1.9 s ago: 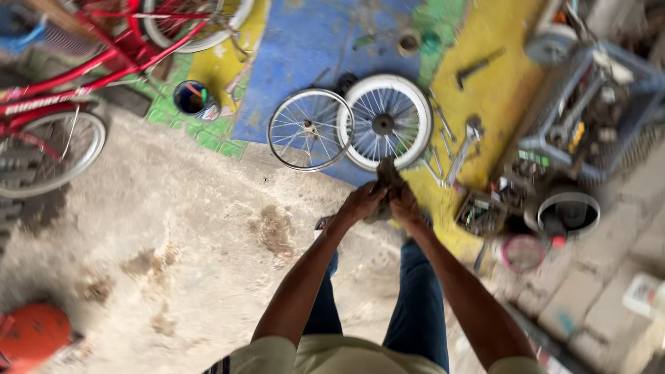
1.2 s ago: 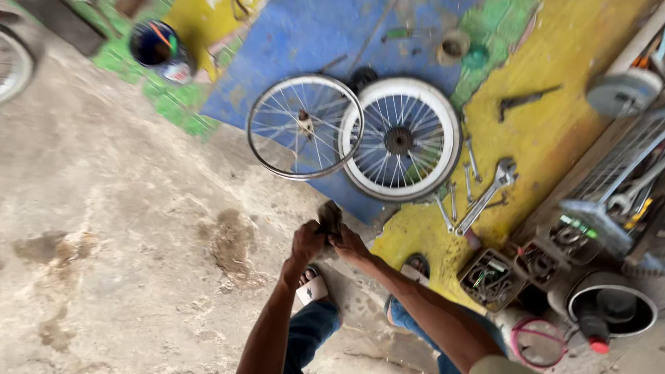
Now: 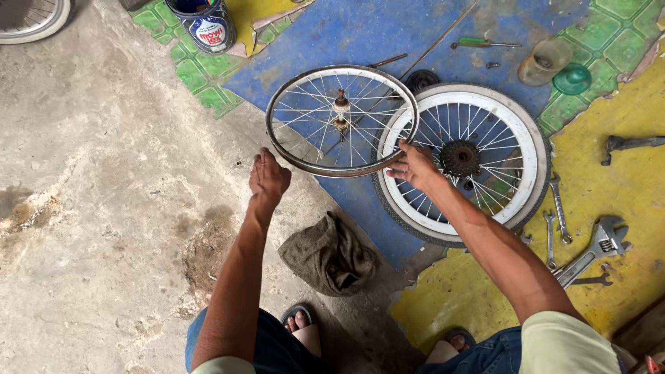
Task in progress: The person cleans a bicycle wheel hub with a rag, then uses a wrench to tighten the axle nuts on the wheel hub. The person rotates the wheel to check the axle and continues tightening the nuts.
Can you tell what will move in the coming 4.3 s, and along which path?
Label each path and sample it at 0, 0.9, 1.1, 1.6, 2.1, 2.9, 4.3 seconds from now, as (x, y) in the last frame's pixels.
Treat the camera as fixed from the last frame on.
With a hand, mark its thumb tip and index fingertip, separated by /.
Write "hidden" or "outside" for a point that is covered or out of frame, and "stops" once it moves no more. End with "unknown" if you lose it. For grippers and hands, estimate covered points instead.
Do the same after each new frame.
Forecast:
tireless spoked bicycle wheel: (342, 119) (317, 101) (316, 97) (307, 111) (316, 145) (341, 151) (372, 153)
left hand: (279, 170)/(270, 157) (311, 153)/(301, 149) (310, 134)/(295, 121) (292, 114)/(284, 127) (310, 132)/(302, 150) (309, 118)/(315, 143) (335, 150)/(331, 128)
right hand: (398, 140)/(394, 142) (362, 112)/(361, 107) (394, 101)/(383, 112) (380, 147)/(383, 144) (368, 167)/(373, 174) (382, 168)/(384, 171) (388, 164)/(390, 166)

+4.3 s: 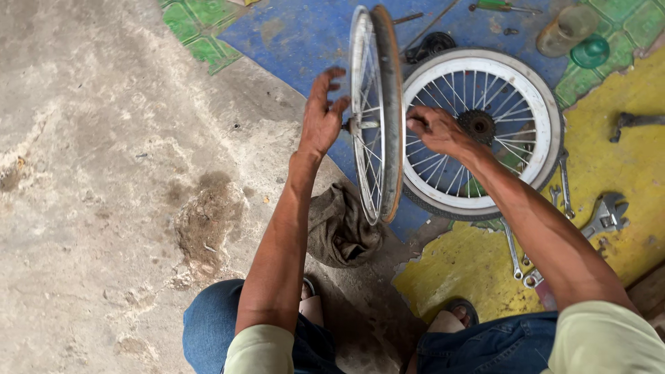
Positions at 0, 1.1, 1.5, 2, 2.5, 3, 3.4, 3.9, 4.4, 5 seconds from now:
tireless spoked bicycle wheel: (374, 119) (330, 112) (321, 112) (314, 107) (311, 100) (308, 100) (306, 100) (313, 95) (318, 96) (331, 92)
small dark flat wrench: (597, 256) (597, 256) (597, 256) (597, 256) (597, 256) (597, 256) (597, 256) (597, 256) (591, 266) (614, 271)
left hand: (346, 101)/(343, 76) (315, 105)/(309, 98) (307, 99)/(298, 98) (304, 91)/(300, 88) (307, 87)/(304, 84) (309, 82)/(306, 79) (293, 93)/(288, 92) (287, 102)/(275, 102) (296, 99)/(290, 107) (328, 104)/(319, 104)
right hand: (401, 121)/(402, 124) outside outside outside outside outside outside (543, 279)/(576, 266) (555, 258)/(550, 273) (588, 266)/(591, 276)

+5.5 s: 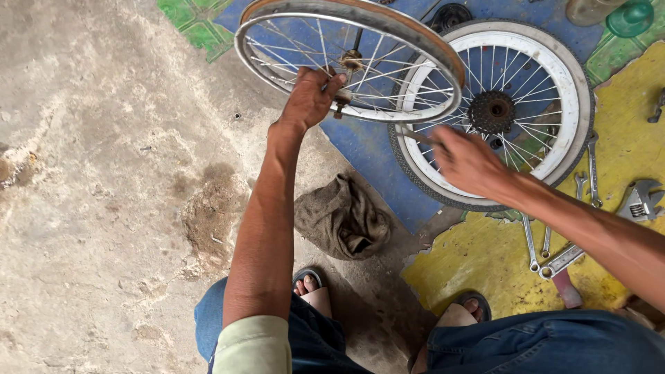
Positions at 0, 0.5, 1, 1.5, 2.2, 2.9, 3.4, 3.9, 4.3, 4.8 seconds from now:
small dark flat wrench: (421, 137) (360, 117) (356, 119) (356, 118) (362, 112) (358, 103) (358, 103) (359, 104) (368, 112) (361, 105)
left hand: (345, 79)/(340, 84) (341, 129)/(342, 88) (343, 129)/(346, 88) (343, 129)/(346, 88) (344, 125)/(347, 81) (346, 125)/(347, 85) (345, 125)/(347, 82) (342, 122)/(344, 79) (341, 121)/(341, 81) (336, 122)/(338, 86)
right hand: (439, 153)/(440, 152) (373, 125)/(374, 124) (370, 128)/(370, 128) (370, 128)/(369, 127) (385, 114)/(383, 114) (388, 111)/(384, 104) (390, 110)/(381, 105) (389, 112)/(382, 105) (387, 119)/(384, 113) (390, 115)/(383, 115)

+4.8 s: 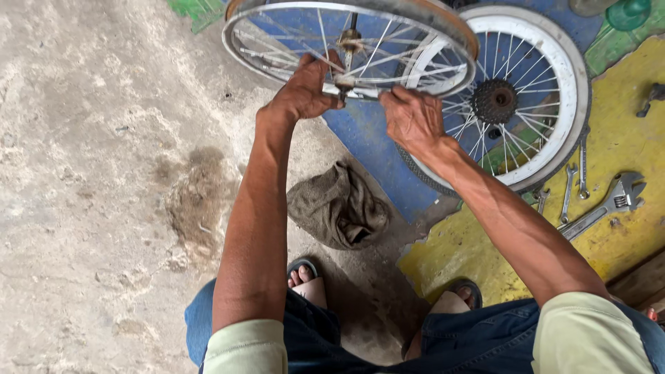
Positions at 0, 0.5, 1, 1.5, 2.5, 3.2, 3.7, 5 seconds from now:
small dark flat wrench: (369, 92) (362, 90) (356, 87) (356, 90) (368, 169) stops
right hand: (396, 104)/(388, 103) (381, 100)/(377, 93) (387, 97)/(379, 90) (385, 99)/(375, 94) (345, 93)/(350, 96) (358, 92)/(358, 99) (346, 91)/(352, 93) (391, 99)/(394, 105)

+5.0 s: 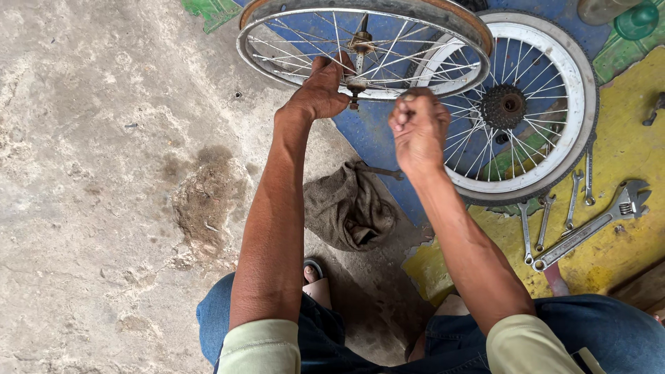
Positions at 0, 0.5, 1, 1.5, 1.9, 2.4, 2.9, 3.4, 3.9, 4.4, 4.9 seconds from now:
left hand: (352, 108)/(353, 69) (353, 95)/(355, 67) (345, 89)/(360, 59) (352, 92)/(359, 69) (347, 82)/(362, 63) (367, 88)/(364, 60) (355, 88)/(360, 67) (349, 83)/(359, 61) (348, 86)/(355, 59) (349, 87)/(357, 67) (347, 82)/(356, 59)
right hand: (406, 102)/(409, 108) (375, 100)/(375, 103) (365, 90)/(364, 92) (397, 100)/(396, 103) (339, 165)/(341, 166) (370, 89)/(371, 95) (380, 102)/(377, 105) (372, 93)/(369, 98) (373, 88)/(374, 94) (427, 94)/(429, 98) (365, 88)/(367, 91)

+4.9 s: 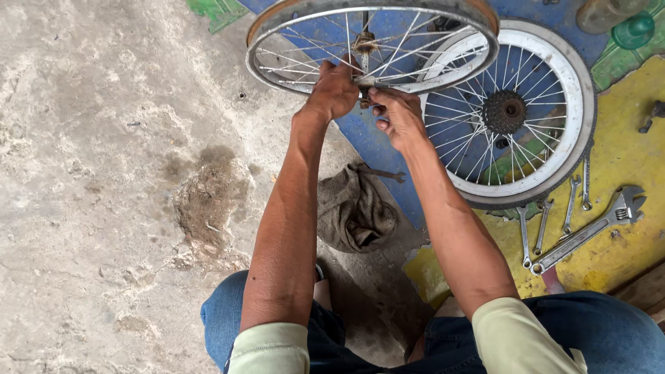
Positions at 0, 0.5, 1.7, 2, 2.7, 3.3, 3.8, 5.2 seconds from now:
right hand: (369, 91)/(371, 94) (377, 87)/(380, 89) (352, 95)/(359, 86) (317, 128)/(317, 131) (346, 125)/(343, 121) (370, 91)/(369, 95) (414, 92)/(416, 97) (386, 118)/(386, 124)

